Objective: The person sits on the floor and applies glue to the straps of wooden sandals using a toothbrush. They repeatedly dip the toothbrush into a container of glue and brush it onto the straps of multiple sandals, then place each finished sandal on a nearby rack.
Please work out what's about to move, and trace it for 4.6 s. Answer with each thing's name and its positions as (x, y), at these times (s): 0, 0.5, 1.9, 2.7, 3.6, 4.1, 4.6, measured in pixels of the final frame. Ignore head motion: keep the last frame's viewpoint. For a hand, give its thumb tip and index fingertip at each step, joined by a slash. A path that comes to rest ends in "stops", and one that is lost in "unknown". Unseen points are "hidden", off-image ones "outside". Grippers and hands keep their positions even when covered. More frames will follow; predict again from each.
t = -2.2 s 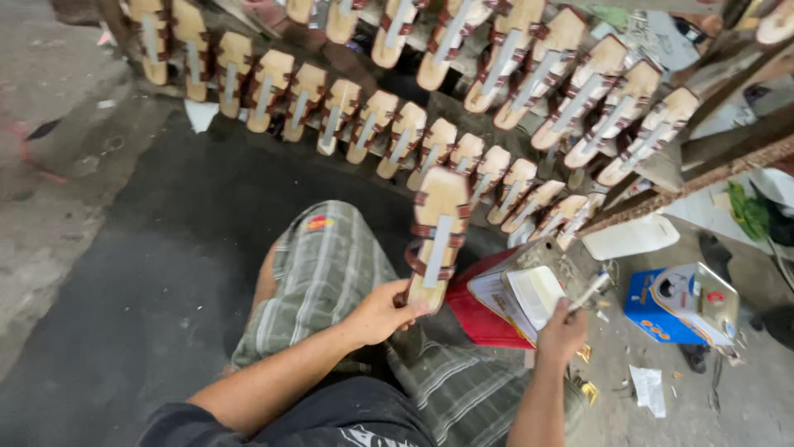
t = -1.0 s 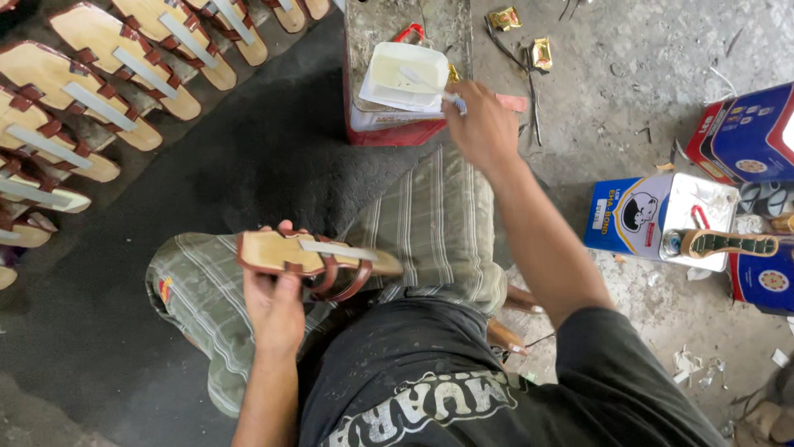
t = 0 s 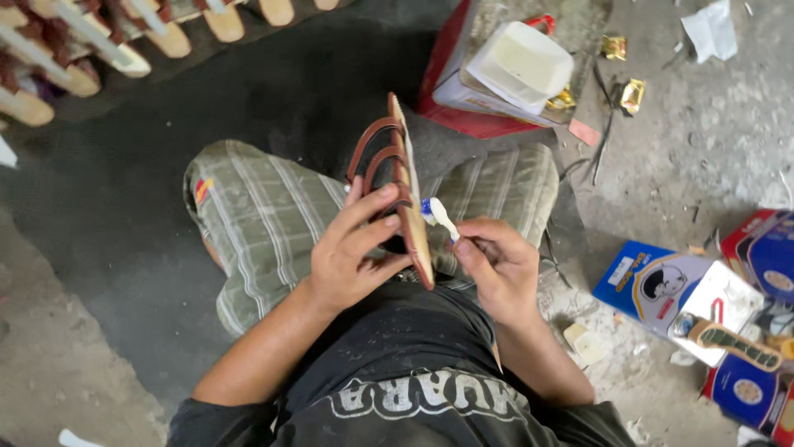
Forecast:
wooden sandal with brown straps: (404, 186) (400, 190) (413, 235) (407, 277) (398, 286) (402, 291) (389, 289)
white and blue toothbrush: (455, 235) (454, 227) (465, 248) (477, 228) (472, 245) (471, 256) (490, 228)
left hand: (418, 255)/(394, 217) (418, 263)/(399, 237) (420, 292)/(405, 199) (401, 261)/(419, 186) (379, 230)/(404, 175) (384, 231)/(412, 184) (347, 234)/(392, 200)
right hand: (463, 246)/(461, 230) (458, 236)/(462, 226) (465, 251)/(471, 242) (476, 230)/(483, 223) (481, 243)/(485, 237) (480, 249)/(481, 241) (497, 233)/(498, 219)

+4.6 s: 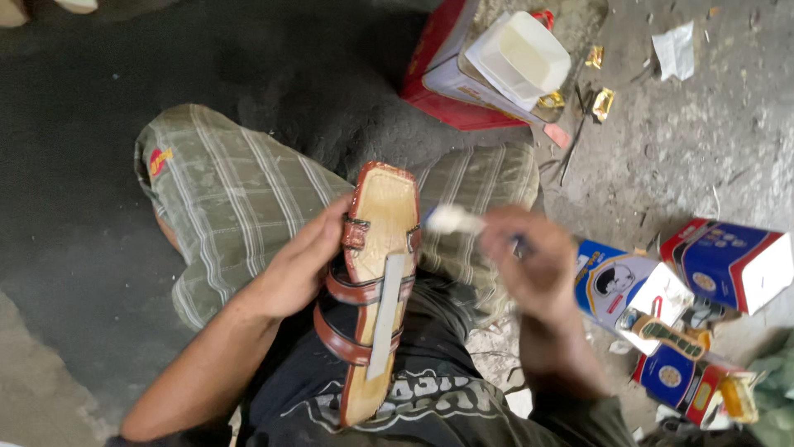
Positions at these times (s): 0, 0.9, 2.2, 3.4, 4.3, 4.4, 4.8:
wooden sandal with brown straps: (376, 291) (381, 246) (416, 263) (402, 273) (369, 144) (382, 143) (407, 172)
white and blue toothbrush: (480, 228) (531, 146) (464, 247) (455, 222) (475, 257) (458, 253) (459, 227)
left hand: (335, 232)/(379, 193) (367, 226)/(351, 154) (407, 254)/(386, 158) (389, 280)/(374, 171) (353, 236)/(385, 200) (367, 228)/(384, 204) (391, 260)/(397, 248)
right hand: (487, 233)/(489, 219) (541, 160)/(540, 147) (467, 248)/(470, 241) (460, 236)/(460, 225) (430, 275)/(424, 241) (441, 261)/(444, 228) (464, 226)/(473, 224)

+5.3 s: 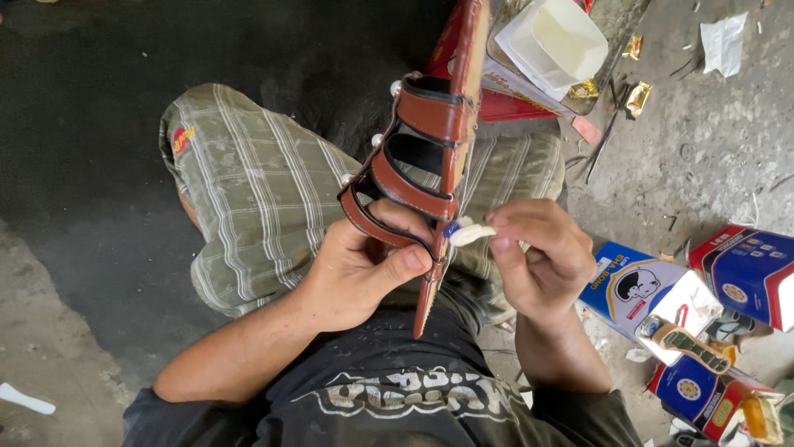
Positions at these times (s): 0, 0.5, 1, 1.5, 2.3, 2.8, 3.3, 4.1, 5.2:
wooden sandal with brown straps: (444, 164) (408, 155) (426, 160) (412, 158) (461, 161) (384, 166) (384, 149) (414, 151) (454, 239)
white and blue toothbrush: (491, 231) (471, 263) (482, 243) (481, 247) (541, 235) (587, 49) (584, 122) (452, 246) (502, 218)
left hand: (421, 258)/(429, 246) (403, 230)/(409, 215) (413, 234)/(417, 225) (405, 225)/(409, 211) (441, 211)/(453, 170) (406, 197)/(344, 114) (385, 193)/(354, 171) (405, 202)/(409, 201) (440, 280)/(446, 192)
right hand: (497, 231)/(503, 226) (481, 257)/(484, 251) (495, 240)/(497, 235) (485, 247)/(492, 244) (506, 204)/(528, 203) (596, 60)/(589, 49) (592, 132)/(592, 122) (458, 251)/(458, 239) (507, 226)/(509, 215)

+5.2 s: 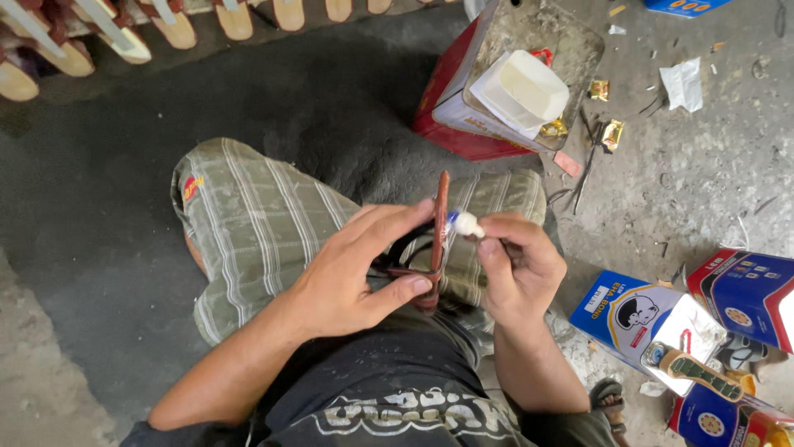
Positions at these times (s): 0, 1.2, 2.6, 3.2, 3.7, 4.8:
wooden sandal with brown straps: (435, 246) (425, 271) (421, 258) (387, 253) (391, 220) (407, 224)
white and blue toothbrush: (480, 232) (479, 243) (473, 286) (540, 87) (495, 209) (458, 258)
left hand: (425, 284)/(426, 204) (417, 276)/(421, 189) (404, 249)/(399, 172) (340, 222)/(389, 206) (388, 249)/(364, 155) (408, 265)/(383, 159)
right hand: (485, 239)/(485, 229) (483, 245)/(487, 238) (497, 272)/(493, 262) (546, 89)/(541, 83) (500, 211)/(498, 201) (463, 255)/(463, 248)

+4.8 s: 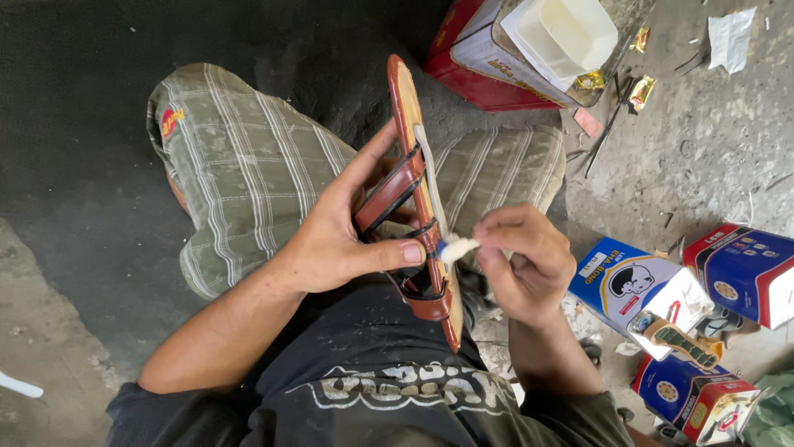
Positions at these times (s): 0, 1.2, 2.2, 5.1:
wooden sandal with brown straps: (422, 205) (424, 205) (408, 189) hidden
white and blue toothbrush: (476, 243) (475, 263) (512, 174) (571, 168)
left hand: (421, 254)/(397, 121) (422, 255)/(403, 119) (407, 244)/(387, 131) unknown
right hand: (483, 240)/(484, 234) (488, 259)/(489, 253) (488, 203)/(467, 194) (516, 135)/(515, 133)

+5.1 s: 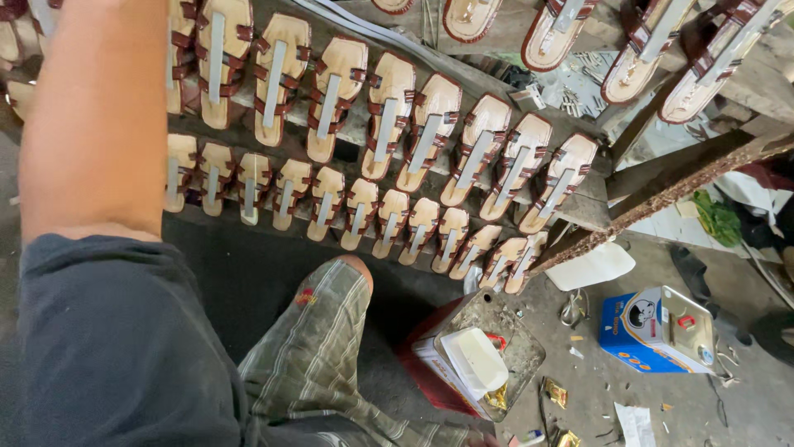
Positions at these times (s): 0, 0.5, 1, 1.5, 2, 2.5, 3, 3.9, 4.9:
white and blue toothbrush: (524, 441) (487, 399) (494, 395) (486, 376) (521, 362) (490, 395) (486, 392) (480, 400) (490, 405)
wooden sandal with brown straps: hidden (257, 159) (446, 341) (426, 351) (438, 351) (465, 345) (468, 339) (468, 348) (478, 365)
right hand: (482, 400)/(482, 400) (464, 386)/(465, 389) (458, 391)/(458, 377) (474, 393)/(472, 385) (522, 368)/(519, 363) (496, 406)/(495, 394) (490, 400)/(492, 392) (483, 406)/(485, 396) (493, 406)/(496, 400)

